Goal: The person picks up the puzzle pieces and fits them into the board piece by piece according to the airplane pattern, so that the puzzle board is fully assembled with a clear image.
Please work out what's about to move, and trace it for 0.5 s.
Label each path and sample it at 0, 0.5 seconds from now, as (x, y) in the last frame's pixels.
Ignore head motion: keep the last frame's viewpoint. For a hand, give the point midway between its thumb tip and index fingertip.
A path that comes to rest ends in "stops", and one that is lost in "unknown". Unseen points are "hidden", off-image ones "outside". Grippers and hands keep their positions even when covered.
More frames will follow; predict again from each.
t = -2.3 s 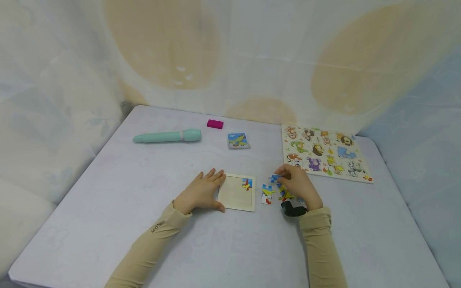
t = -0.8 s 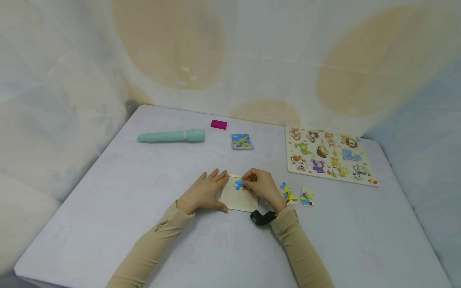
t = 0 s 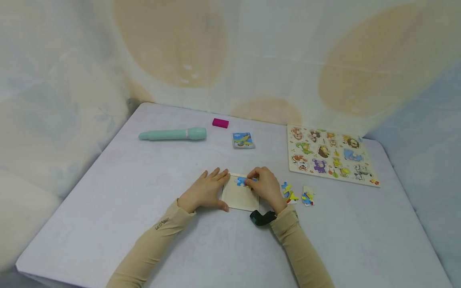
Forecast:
right hand: (248, 181) (261, 174)

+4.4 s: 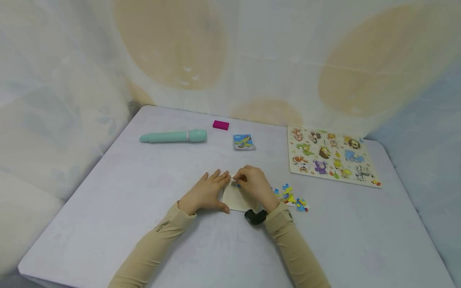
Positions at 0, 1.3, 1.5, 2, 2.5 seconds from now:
right hand: (237, 180) (238, 181) (249, 177) (271, 189) (272, 195)

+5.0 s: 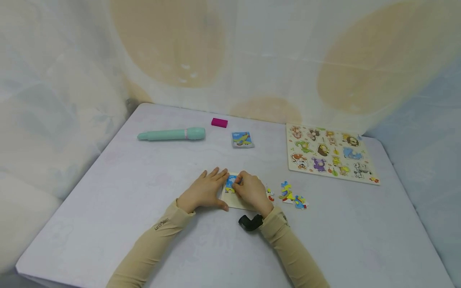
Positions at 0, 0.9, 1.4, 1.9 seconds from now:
right hand: (236, 185) (250, 179) (267, 190) unknown

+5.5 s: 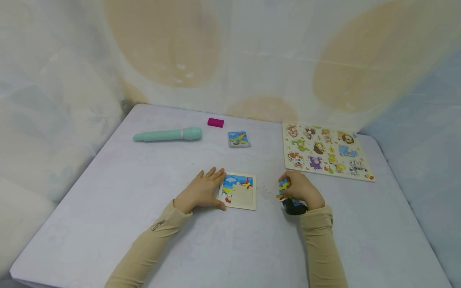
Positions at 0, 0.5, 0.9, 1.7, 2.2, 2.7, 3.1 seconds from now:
yellow and blue fuselage puzzle piece: (284, 185) (277, 180) (265, 183) (241, 190) stops
right hand: (281, 187) (275, 179) (264, 181) (239, 185) (235, 185) stops

